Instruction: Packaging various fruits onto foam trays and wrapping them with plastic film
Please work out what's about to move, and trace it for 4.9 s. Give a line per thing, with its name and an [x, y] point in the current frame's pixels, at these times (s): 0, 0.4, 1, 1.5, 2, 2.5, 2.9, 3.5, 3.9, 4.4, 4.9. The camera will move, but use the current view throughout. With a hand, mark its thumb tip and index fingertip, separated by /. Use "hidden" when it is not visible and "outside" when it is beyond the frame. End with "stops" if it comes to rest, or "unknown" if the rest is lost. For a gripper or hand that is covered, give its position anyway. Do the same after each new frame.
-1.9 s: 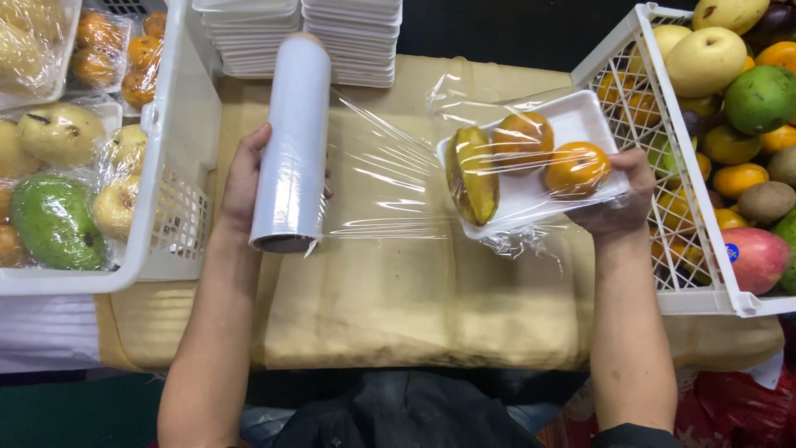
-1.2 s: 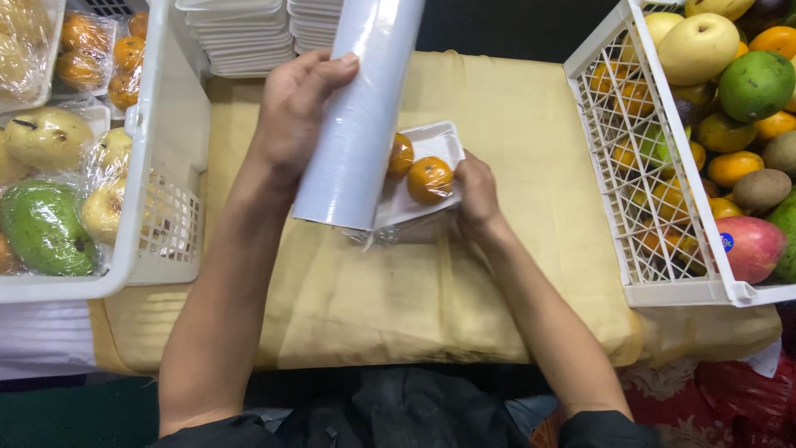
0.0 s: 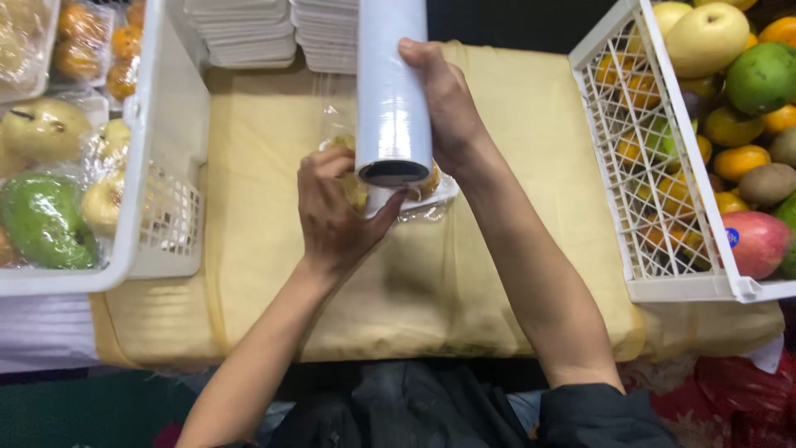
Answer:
roll of plastic film: [393, 75] [407, 77] [445, 82] [468, 92] [477, 104] [473, 106] [469, 106] [483, 107] [494, 118] [539, 145] [544, 146]
left hand: [402, 181]/[353, 164] [381, 176]/[365, 198] [378, 193]/[361, 204] [410, 150]/[400, 107] [431, 212]/[433, 208] [449, 192]/[452, 199] [438, 200]/[442, 207] [428, 208]/[442, 226] [409, 138]/[393, 104] [417, 155]/[398, 116] [420, 152]/[402, 114]
right hand: [401, 45]/[385, 68] [424, 51]/[402, 81] [459, 65]/[445, 91] [485, 81]/[453, 100] [497, 89]/[465, 112] [499, 94]/[452, 107] [495, 99]/[464, 120] [496, 90]/[473, 114] [489, 103]/[482, 113] [518, 132]/[554, 91] [550, 129]/[556, 101]

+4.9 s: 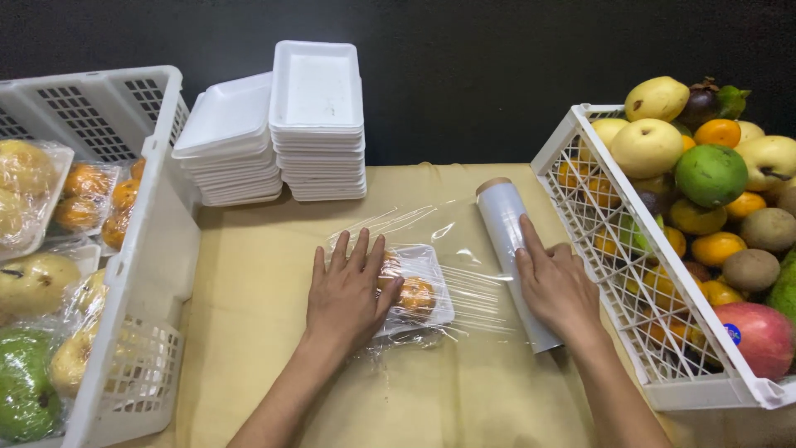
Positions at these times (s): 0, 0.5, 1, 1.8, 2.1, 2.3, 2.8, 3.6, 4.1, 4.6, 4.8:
left hand: [401, 278]/[382, 241] [484, 251]/[490, 230] [478, 265]/[503, 256] [475, 250]/[490, 251] [518, 291]/[513, 279] [541, 326]/[510, 294] [514, 333]/[521, 331] [504, 269]/[511, 240] [483, 232]/[492, 231] [474, 227]/[473, 207] [474, 219]/[478, 207]
right hand: [522, 250]/[524, 221] [523, 255]/[530, 225] [527, 256]/[529, 226] [539, 260]/[518, 261] [521, 256]/[535, 227] [520, 256]/[530, 230] [521, 258]/[533, 225] [520, 256]/[518, 229] stops

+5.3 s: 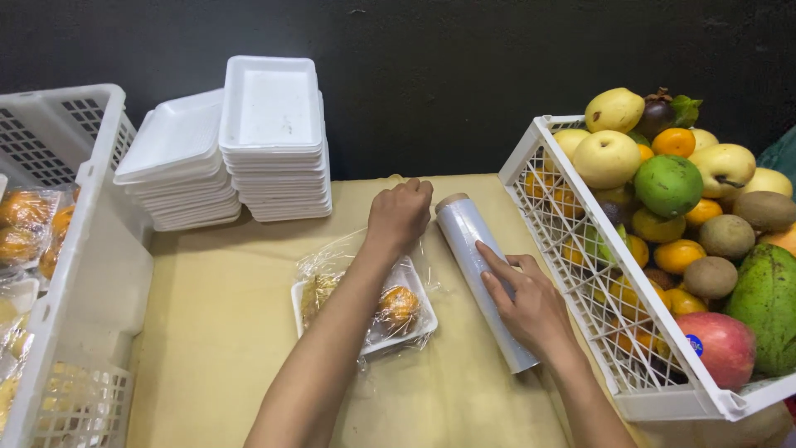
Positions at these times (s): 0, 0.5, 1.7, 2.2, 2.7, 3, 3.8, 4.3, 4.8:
roll of plastic film: [488, 283] [522, 282] [562, 291] stops
foam tray with a banana and two oranges: [364, 309] [364, 309] [367, 315] [366, 313] [364, 315] [367, 315] [365, 317] [353, 325] [355, 332]
left hand: [416, 201]/[420, 198] [415, 189]/[405, 187] [409, 234]/[409, 238] [419, 229]/[415, 234] [424, 247]/[417, 247] [428, 244]/[417, 245] [413, 228]/[408, 225] [411, 234]/[413, 219] [339, 250]/[336, 248]
right hand: [487, 271]/[479, 245] [523, 273]/[518, 239] [419, 272]/[414, 264] [446, 257]/[445, 251] [479, 299]/[486, 280] [471, 320]/[473, 301] [442, 334]/[427, 313] [376, 306]/[407, 253] [393, 312]/[412, 256]

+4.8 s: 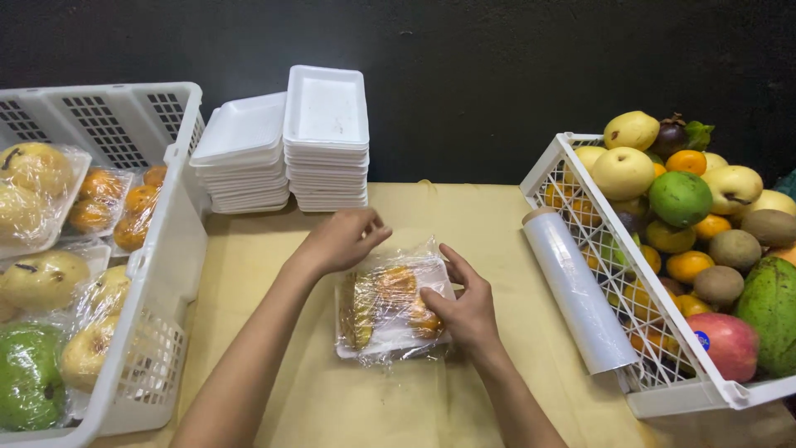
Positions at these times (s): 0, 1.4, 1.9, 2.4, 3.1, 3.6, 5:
foam tray with a banana and two oranges: [394, 306] [415, 303] [404, 251] [387, 258] [301, 237] [40, 212] outside
left hand: [387, 232]/[382, 232] [375, 233]/[389, 230] [362, 228]/[374, 242] [335, 236]/[360, 218] [281, 287]/[226, 231] outside outside
right hand: [428, 293]/[446, 246] [430, 273]/[432, 249] [437, 252]/[462, 229] [425, 254]/[434, 224] [345, 240]/[350, 208] [183, 276]/[185, 205] [309, 212]/[298, 206]

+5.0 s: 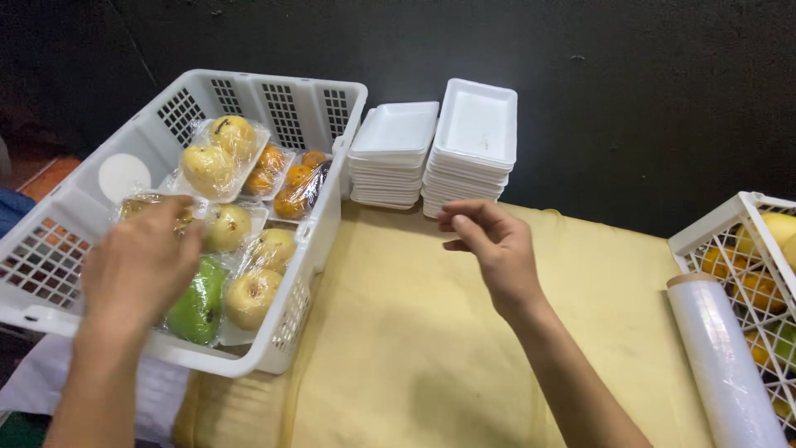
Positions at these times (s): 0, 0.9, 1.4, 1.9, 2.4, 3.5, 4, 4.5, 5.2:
white foam tray: [398, 129] [406, 123] [407, 122] [406, 122] [508, 52] [519, 311] [513, 321] [513, 323] [529, 332]
left hand: [196, 222]/[186, 205] [380, 150]/[386, 144] [388, 141]/[393, 149] [383, 129]/[391, 128] [419, 115]/[433, 116] [461, 291]/[471, 265] [465, 293]/[473, 269] stops
right hand: [457, 219]/[448, 211] [546, 219]/[537, 208] [554, 225]/[546, 215] [569, 234]/[560, 223] [601, 224]/[583, 205] [577, 322]/[581, 289] [575, 323]/[574, 301] [575, 321]/[572, 301] [667, 350]/[662, 325]

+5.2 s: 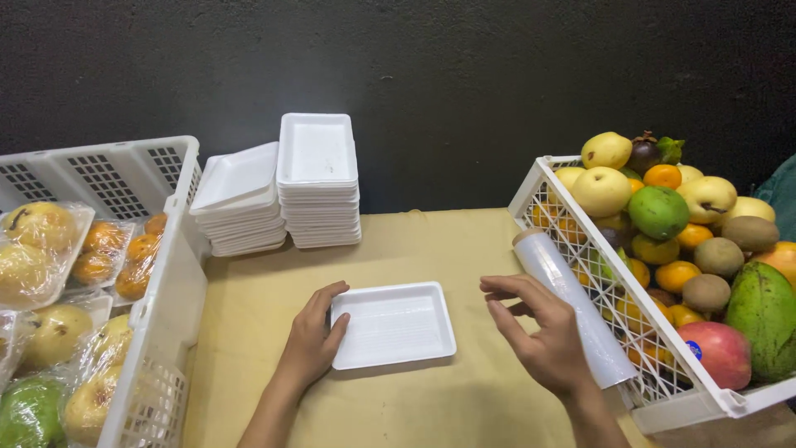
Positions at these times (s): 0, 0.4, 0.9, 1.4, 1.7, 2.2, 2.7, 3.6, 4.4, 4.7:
round yellow pear: [601, 192] [601, 192] [598, 189] [595, 187] [595, 155] [462, 253] [394, 286] [363, 311] stops
left hand: [343, 316]/[347, 289] [343, 319]/[348, 291] [343, 316]/[344, 289] [340, 317]/[340, 286] [364, 308]/[363, 273] [438, 275]/[425, 224] [403, 325]/[383, 256] [365, 348]/[356, 285] [371, 343]/[354, 283] [372, 344]/[355, 283]
right hand: [493, 305]/[484, 286] [667, 233]/[669, 203] [619, 220]/[587, 165] [602, 205]/[585, 166] [587, 189]/[599, 123] [473, 272]/[463, 207] [403, 326]/[404, 252] [381, 338]/[374, 283] [515, 253]/[515, 202] [647, 185]/[654, 141]

